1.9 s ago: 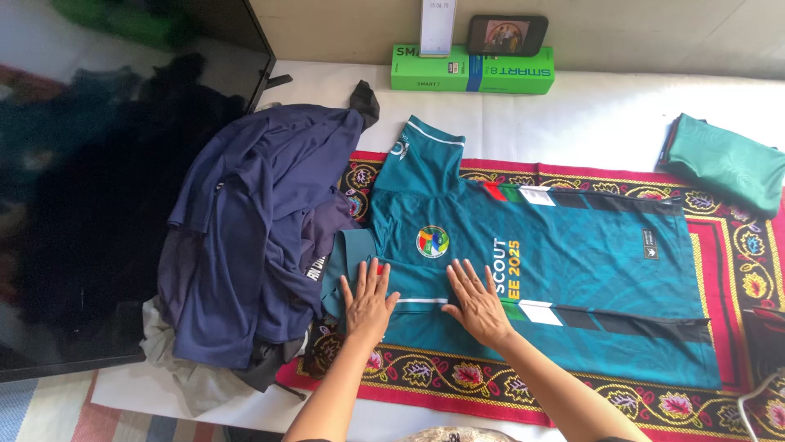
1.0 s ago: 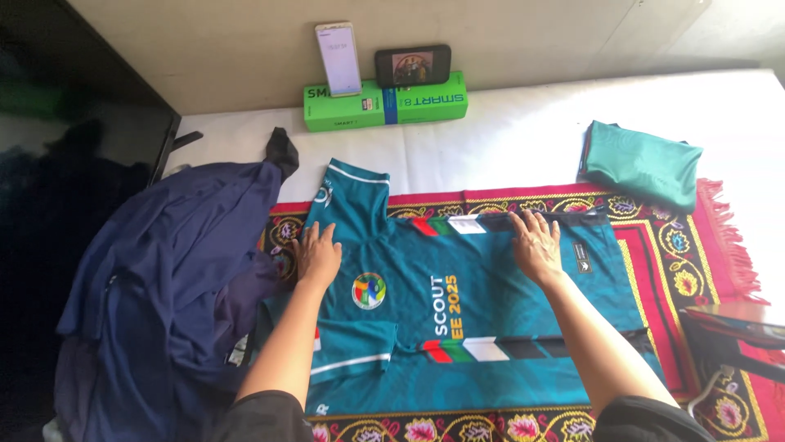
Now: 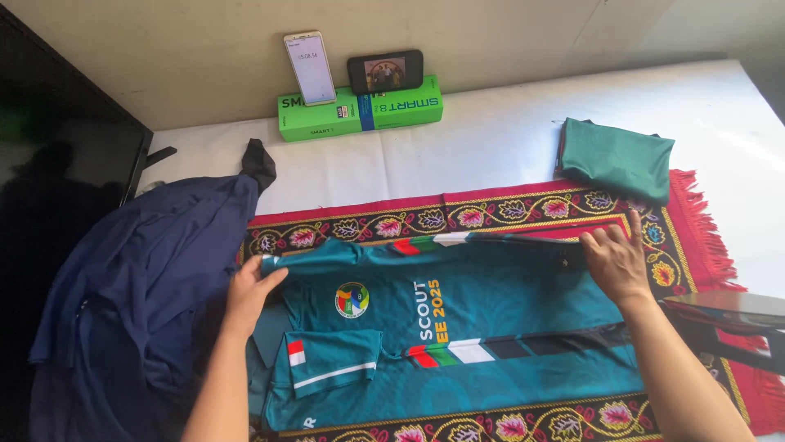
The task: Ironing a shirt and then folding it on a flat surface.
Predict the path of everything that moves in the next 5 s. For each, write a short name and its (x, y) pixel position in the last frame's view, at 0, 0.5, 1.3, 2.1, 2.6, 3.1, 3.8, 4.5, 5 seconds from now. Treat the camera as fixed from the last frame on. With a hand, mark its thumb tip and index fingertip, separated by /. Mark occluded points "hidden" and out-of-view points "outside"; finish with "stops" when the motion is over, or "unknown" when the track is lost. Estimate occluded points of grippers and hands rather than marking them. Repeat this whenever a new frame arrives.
teal polo shirt: (451, 319) (444, 343) (447, 354) (445, 349) (448, 346) (447, 351) (449, 348) (441, 350) (441, 356)
left hand: (284, 272)/(281, 264) (276, 346)/(269, 330) (296, 359)/(280, 359) (283, 349)/(272, 342) (285, 359)/(278, 354) (253, 315)/(254, 302) (269, 297)/(268, 292) (307, 305)/(310, 300) (417, 360)/(420, 356)
right hand: (588, 243)/(587, 241) (616, 314)/(609, 306) (447, 317)/(442, 310) (357, 341)/(361, 317) (364, 347)/(366, 324) (425, 320)/(431, 295) (436, 328)/(440, 297) (444, 331)/(446, 301) (597, 341)/(594, 319)

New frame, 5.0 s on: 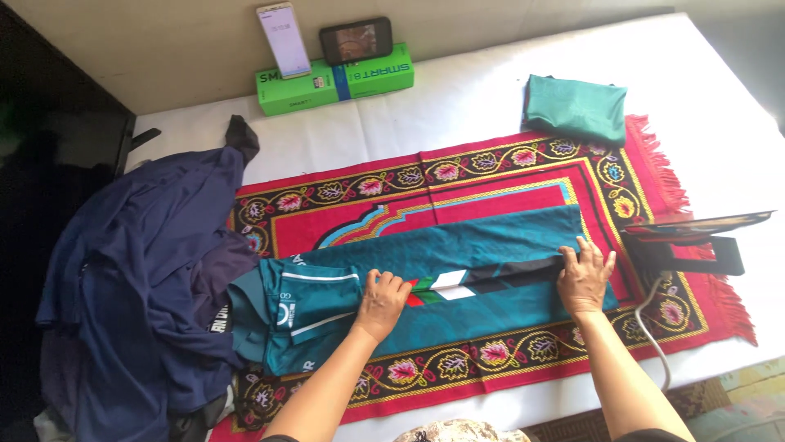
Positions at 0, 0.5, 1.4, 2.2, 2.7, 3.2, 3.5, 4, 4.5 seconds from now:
black clothes iron: (687, 246) (687, 246) (687, 246) (687, 246) (687, 246) (687, 246) (687, 246) (687, 246) (670, 230)
left hand: (403, 292)/(406, 288) (397, 294)/(400, 293) (396, 305)/(402, 295) (401, 303)/(405, 292) (415, 288)/(402, 255) (414, 286)/(403, 255) (406, 285)/(393, 255) (405, 285)/(392, 257) (396, 275)/(388, 251)
right hand: (566, 268)/(561, 247) (592, 252)/(591, 247) (555, 225)/(573, 213) (561, 205)/(573, 200) (460, 260)/(463, 228) (524, 237)/(535, 210) (559, 254)/(572, 232) (664, 271)/(699, 275) (683, 236)/(695, 234)

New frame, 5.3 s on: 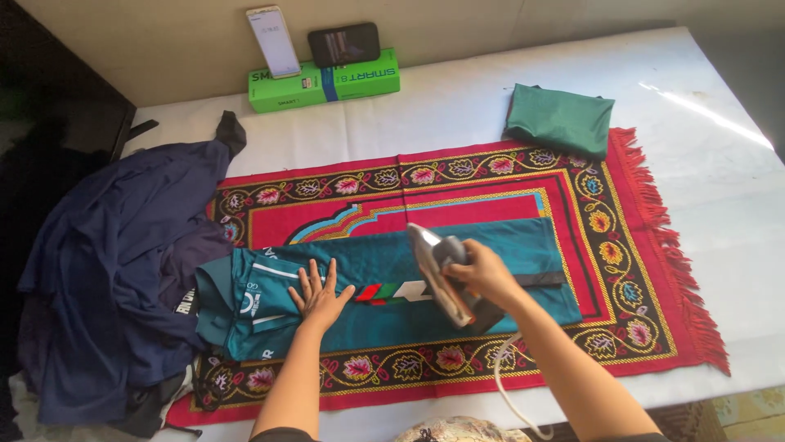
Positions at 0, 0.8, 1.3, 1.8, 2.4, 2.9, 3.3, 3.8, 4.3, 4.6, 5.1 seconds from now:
black clothes iron: (451, 279) (394, 290) (426, 282) (466, 277) (509, 275) (522, 276) (517, 274) (502, 276) (476, 275) (462, 283) (444, 284)
right hand: (446, 268)/(456, 256) (386, 288)/(386, 270) (420, 271)/(422, 259) (464, 264)/(467, 255) (516, 258)/(525, 242) (528, 260)/(537, 242) (522, 255)/(530, 236) (507, 256)/(515, 238) (482, 260)/(491, 241) (469, 271)/(477, 249) (447, 274)/(454, 248)

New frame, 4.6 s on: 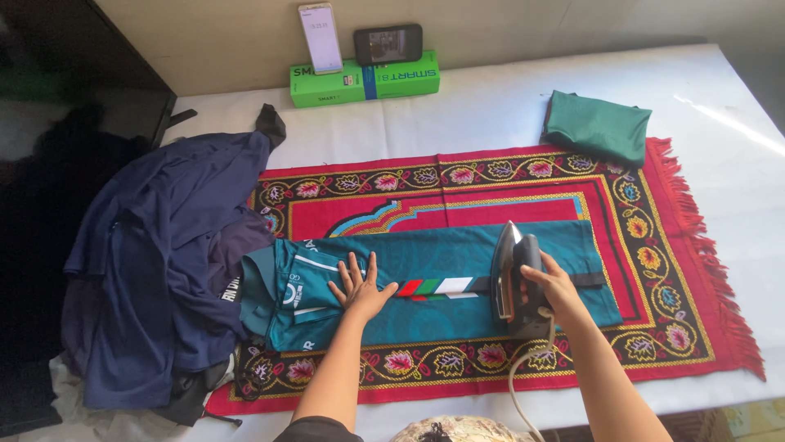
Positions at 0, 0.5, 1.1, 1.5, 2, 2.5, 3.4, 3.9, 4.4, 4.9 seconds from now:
black clothes iron: (519, 281) (503, 281) (483, 278) (472, 284) (454, 287) (442, 289) (413, 279) (435, 285) (531, 274) (540, 271)
left hand: (396, 287)/(372, 252) (397, 288)/(373, 253) (396, 287)/(373, 253) (396, 287)/(373, 252) (397, 288)/(373, 253) (396, 287)/(373, 253) (386, 272)/(365, 251) (387, 278)/(367, 253) stops
right hand: (523, 270)/(527, 249) (503, 271)/(506, 247) (480, 268)/(481, 246) (467, 275)/(469, 250) (450, 282)/(448, 254) (436, 283)/(435, 257) (407, 270)/(403, 246) (430, 281)/(427, 253) (535, 264)/(538, 242) (547, 257)/(551, 240)

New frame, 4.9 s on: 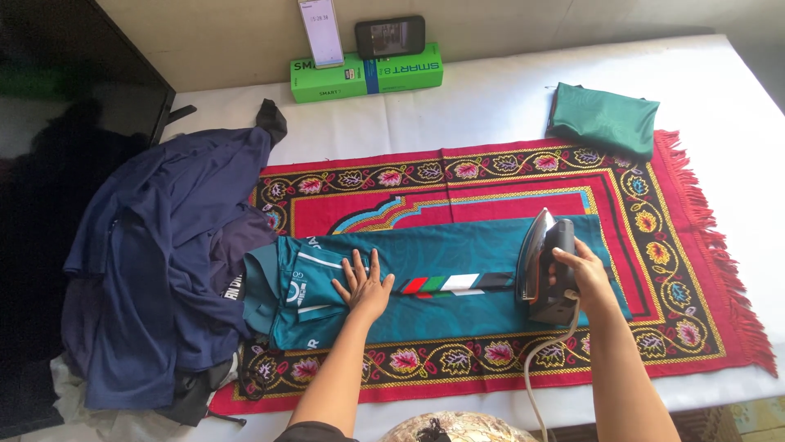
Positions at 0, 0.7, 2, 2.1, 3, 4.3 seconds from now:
black clothes iron: (547, 268) (454, 279) (549, 278) (551, 277) (570, 289) (673, 245)
left hand: (391, 277)/(373, 250) (388, 278)/(378, 249) (388, 279)/(376, 250) (388, 279)/(377, 250) (394, 282)/(385, 259) (444, 311)/(447, 284)
right hand: (555, 253)/(558, 235) (447, 271)/(449, 244) (565, 268)/(572, 247) (568, 265)/(575, 245) (604, 275)/(602, 276) (709, 251)/(721, 249)

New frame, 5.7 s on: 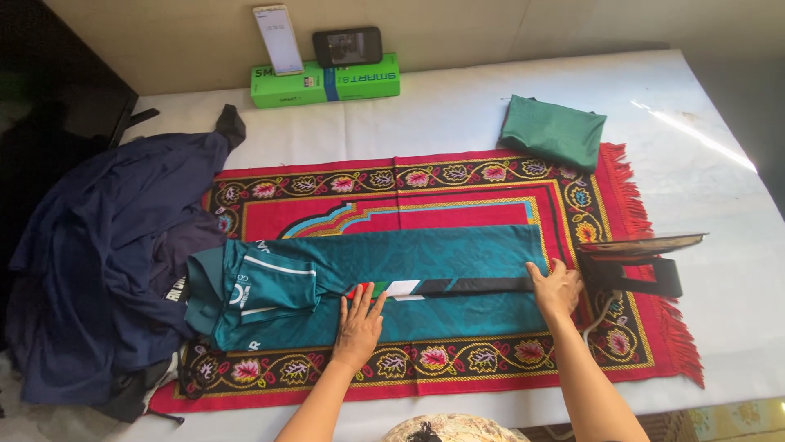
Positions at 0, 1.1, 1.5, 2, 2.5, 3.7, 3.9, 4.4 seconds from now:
teal polo shirt: (374, 290) (377, 287) (328, 289) (305, 287) (305, 289) (309, 289) (307, 287) (385, 242)
left hand: (380, 319)/(384, 292) (309, 304)/(314, 289) (243, 291)/(258, 281) (204, 290)/(241, 283) (236, 295)/(239, 290) (228, 317)/(200, 307) (229, 307)/(204, 288) (314, 207)/(312, 177)
right hand: (527, 266)/(556, 260) (499, 255)/(507, 241) (376, 247)/(377, 229) (251, 265)/(261, 239) (304, 251)/(298, 238) (372, 232)/(381, 229) (376, 233)/(378, 231) (462, 240)/(463, 236)

